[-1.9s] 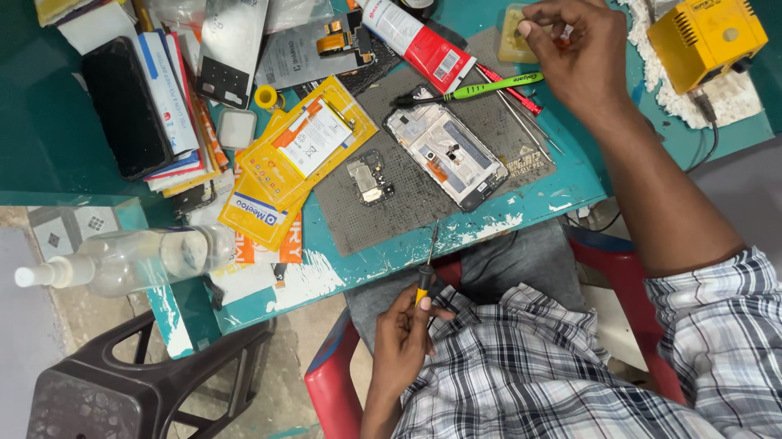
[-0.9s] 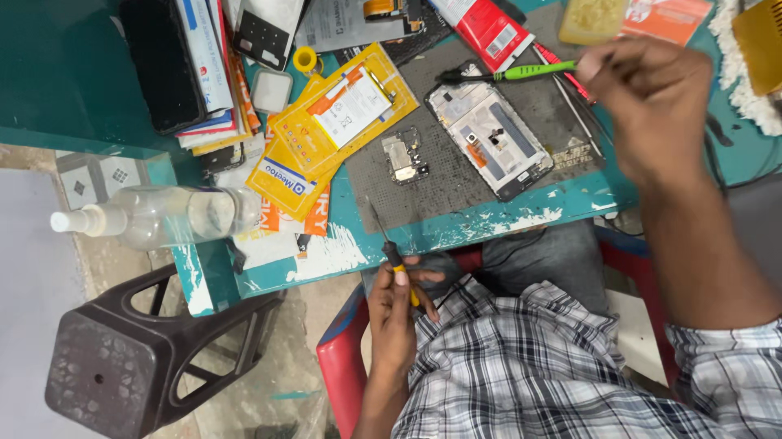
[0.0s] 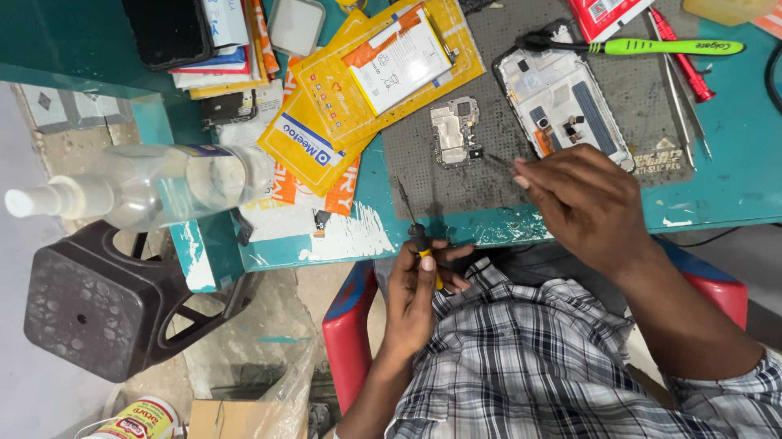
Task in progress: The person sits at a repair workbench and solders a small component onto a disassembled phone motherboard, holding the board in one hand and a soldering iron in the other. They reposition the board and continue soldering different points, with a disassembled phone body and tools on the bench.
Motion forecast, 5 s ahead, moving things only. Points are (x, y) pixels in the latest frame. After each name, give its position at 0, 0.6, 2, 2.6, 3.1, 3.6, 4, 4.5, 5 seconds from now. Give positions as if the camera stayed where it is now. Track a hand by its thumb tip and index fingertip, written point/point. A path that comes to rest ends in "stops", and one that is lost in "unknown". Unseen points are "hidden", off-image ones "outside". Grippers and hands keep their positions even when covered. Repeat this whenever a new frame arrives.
yellow-handled soldering iron: (420, 239) (420, 239) (398, 253) (476, 206) (659, 188) (767, 136) (749, 143) (743, 169) (752, 178)
phone motherboard: (457, 132) (457, 132) (457, 132) (457, 132) (457, 132) (457, 132) (420, 132) (519, 140) (551, 166)
small metal scalpel blade: (501, 163) (506, 151) (516, 210) hidden hidden (730, 121) (725, 128) (695, 149) (701, 157)
left hand: (426, 256)/(442, 245) (427, 258)/(441, 249) (414, 265)/(428, 255) (510, 218)/(525, 221) (656, 237)/(646, 182) (503, 150)/(436, 98) (431, 142)/(417, 120) (491, 184)/(456, 119) (517, 223)/(476, 152)
right hand: (523, 184)/(520, 167) (525, 175)/(530, 167) (507, 230)/(512, 224) (629, 186)/(635, 186) (655, 195)/(653, 192) (737, 160)/(728, 174) (750, 160)/(753, 159) (731, 175)/(716, 175) (737, 178)/(723, 179)

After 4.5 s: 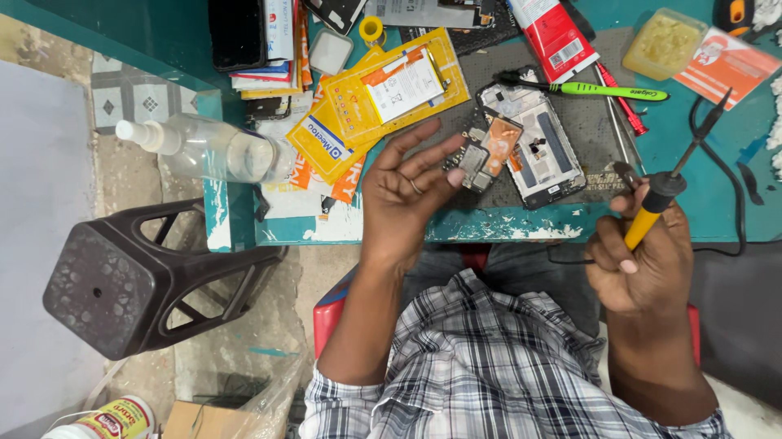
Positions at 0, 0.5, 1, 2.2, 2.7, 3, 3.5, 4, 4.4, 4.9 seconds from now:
yellow-handled soldering iron: (661, 193) (667, 199) (673, 198) (662, 210) (662, 211) (663, 211) (665, 212) (665, 215) (668, 214) (678, 206)
phone motherboard: (485, 151) (502, 165) (497, 165) (505, 175) (502, 176) (503, 178) (503, 183) (507, 186) (509, 186) (490, 209)
small metal scalpel blade: (626, 174) (628, 180) (634, 178) (624, 188) (623, 190) (624, 190) (626, 190) (625, 190) (628, 190) (639, 182)
left hand: (458, 179)/(435, 126) (469, 203)/(442, 142) (467, 210)/(434, 146) (464, 208)/(447, 151) (463, 212)/(444, 154) (463, 213)/(444, 155) (463, 218)/(444, 160) (464, 220)/(445, 162) (465, 218)/(444, 162) (472, 262)/(475, 276)
right hand: (654, 198)/(640, 196) (657, 200)/(644, 198) (661, 199)/(649, 199) (653, 207)/(640, 205) (654, 206)/(641, 206) (657, 207)/(642, 207) (658, 208)/(642, 208) (658, 210)/(644, 208) (662, 207)/(646, 205) (665, 203)/(657, 201)

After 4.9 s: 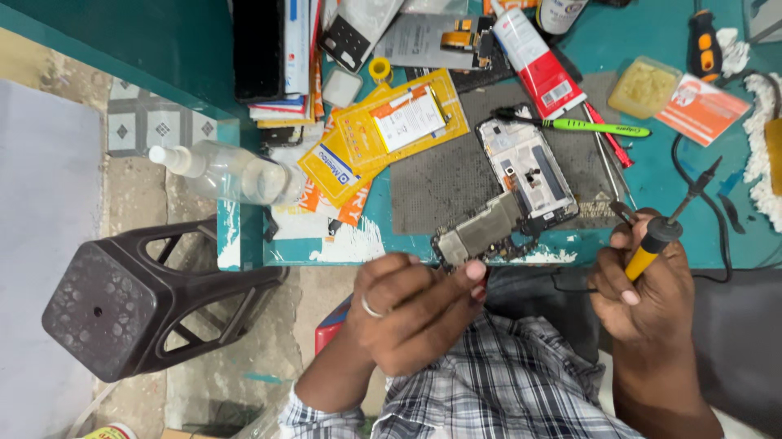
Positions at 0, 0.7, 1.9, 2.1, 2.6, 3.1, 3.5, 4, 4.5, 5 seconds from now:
yellow-handled soldering iron: (660, 235) (660, 231) (661, 234) (657, 237) (619, 212) (502, 246) (428, 217) (485, 220) (514, 236) (456, 296)
phone motherboard: (484, 233) (500, 255) (463, 218) (424, 177) stops
small metal scalpel blade: (623, 212) (623, 209) (625, 212) (622, 215) (609, 214) (596, 212) (586, 211) (648, 179) (643, 181) (546, 259)
left hand: (468, 282)/(470, 295) (468, 293)/(467, 295) (436, 249)/(438, 262) (414, 199)/(413, 192) (488, 258)/(476, 237) (518, 277)/(500, 266) (459, 251)/(458, 241) (489, 257)/(490, 237) (505, 265)/(496, 242) (441, 326)/(440, 309)
right hand: (648, 232)/(641, 230) (651, 229)/(644, 223) (651, 234)/(641, 230) (646, 238)/(639, 232) (613, 226)/(609, 214) (527, 240)/(529, 240) (601, 217)/(605, 213) (661, 194)/(669, 195) (658, 198)/(666, 194) (562, 273)/(567, 264)

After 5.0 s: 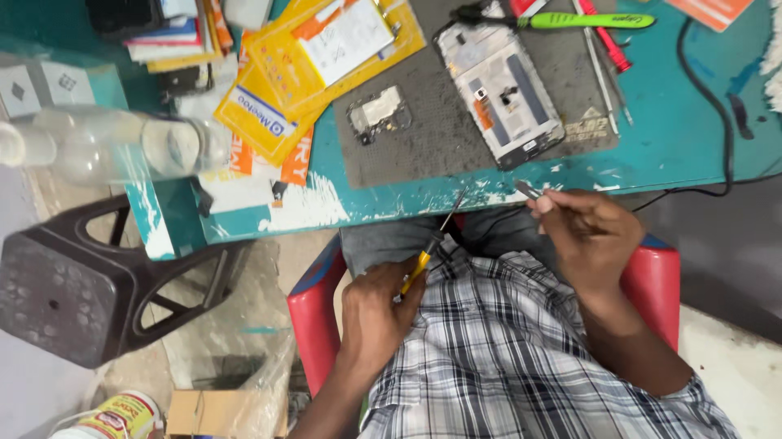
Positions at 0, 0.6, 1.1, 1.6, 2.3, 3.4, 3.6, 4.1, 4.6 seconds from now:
yellow-handled soldering iron: (433, 245) (431, 245) (436, 245) (434, 245) (428, 243) (427, 226) (429, 210) (433, 208) (420, 225)
small metal scalpel blade: (529, 191) (563, 174) (502, 199) (482, 194) (515, 195) outside outside outside outside
left hand: (419, 279)/(416, 261) (419, 276)/(416, 259) (424, 277)/(417, 258) (424, 277)/(415, 258) (423, 274)/(412, 258) (425, 267)/(419, 252) (432, 246)/(425, 232) (434, 247)/(429, 234) (422, 262)/(418, 246)
right hand: (547, 204)/(553, 194) (584, 182)/(566, 176) (515, 210)/(524, 201) (491, 209)/(500, 200) (520, 208)/(534, 204) (674, 4)/(674, 7) outside (674, 35)/(672, 7) outside

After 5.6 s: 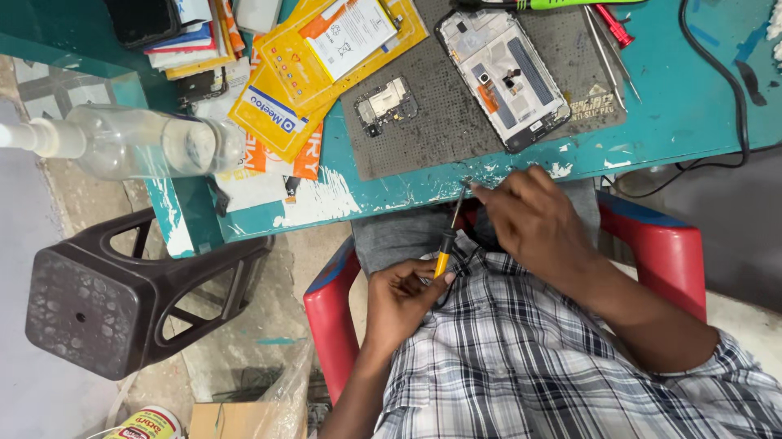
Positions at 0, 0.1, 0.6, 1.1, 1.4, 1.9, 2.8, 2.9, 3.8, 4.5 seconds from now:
yellow-handled soldering iron: (448, 241) (447, 242) (445, 242) (443, 241) (441, 242) (440, 238) (435, 240) (433, 240) (425, 234) (403, 204)
small metal scalpel blade: (470, 184) (486, 170) (477, 174) (469, 182) (466, 188) (471, 181) (463, 183) (471, 172) (467, 181) outside
left hand: (448, 278)/(442, 269) (448, 275)/(438, 267) (440, 278)/(438, 271) (429, 272)/(441, 271) (435, 277)/(426, 268) (419, 276)/(421, 267) (422, 271)/(419, 256) (419, 270)/(418, 258) (400, 257)/(420, 264) (417, 241)/(432, 230)
right hand: (493, 202)/(478, 181) (499, 195)/(485, 175) (495, 196)/(482, 181) (487, 201)/(476, 184) (491, 199)/(479, 183) (491, 192)/(478, 177) (483, 193)/(472, 178) (487, 190)/(477, 173) (486, 201)/(473, 183) (668, 100)/(659, 97)

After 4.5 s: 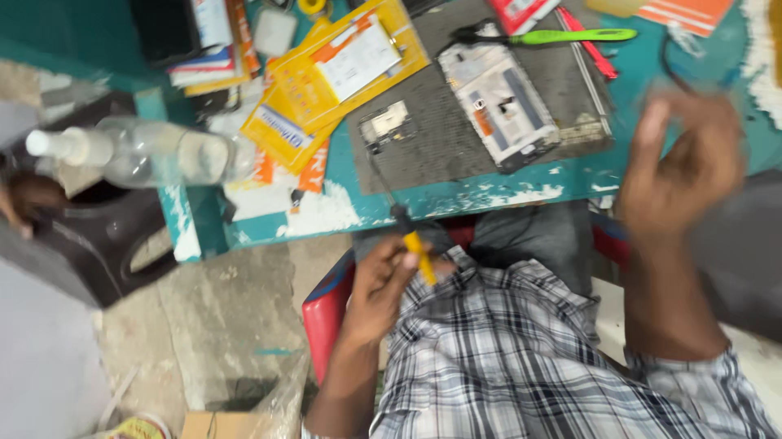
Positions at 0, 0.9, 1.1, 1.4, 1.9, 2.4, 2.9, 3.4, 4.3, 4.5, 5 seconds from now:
yellow-handled soldering iron: (402, 219) (641, 152) (659, 153) (633, 144) (636, 133) (604, 106) (589, 105) (525, 169) (507, 190) (511, 192) (497, 190)
phone motherboard: (386, 126) (386, 126) (388, 122) (385, 118) (377, 121) (368, 125) (418, 122) (443, 119) (441, 145) (442, 146) (441, 156)
left hand: (414, 255)/(429, 245) (494, 197)/(486, 177) (395, 146)/(361, 108) (393, 141)/(360, 108) (380, 130)/(373, 121) (371, 133)/(359, 114) (406, 141)/(402, 128) (426, 139)/(422, 131) (421, 164)/(416, 154) (419, 169)/(413, 159) (420, 180)/(412, 168)
right hand: (652, 130)/(644, 127) (666, 216)/(657, 163) (683, 217)/(672, 172) (648, 196)/(653, 154) (650, 183)/(654, 143) (623, 129)/(631, 83) (609, 139)/(613, 104) (544, 182)/(548, 168) (501, 206)/(528, 199) (503, 202)/(521, 191) (491, 205)/(495, 195)

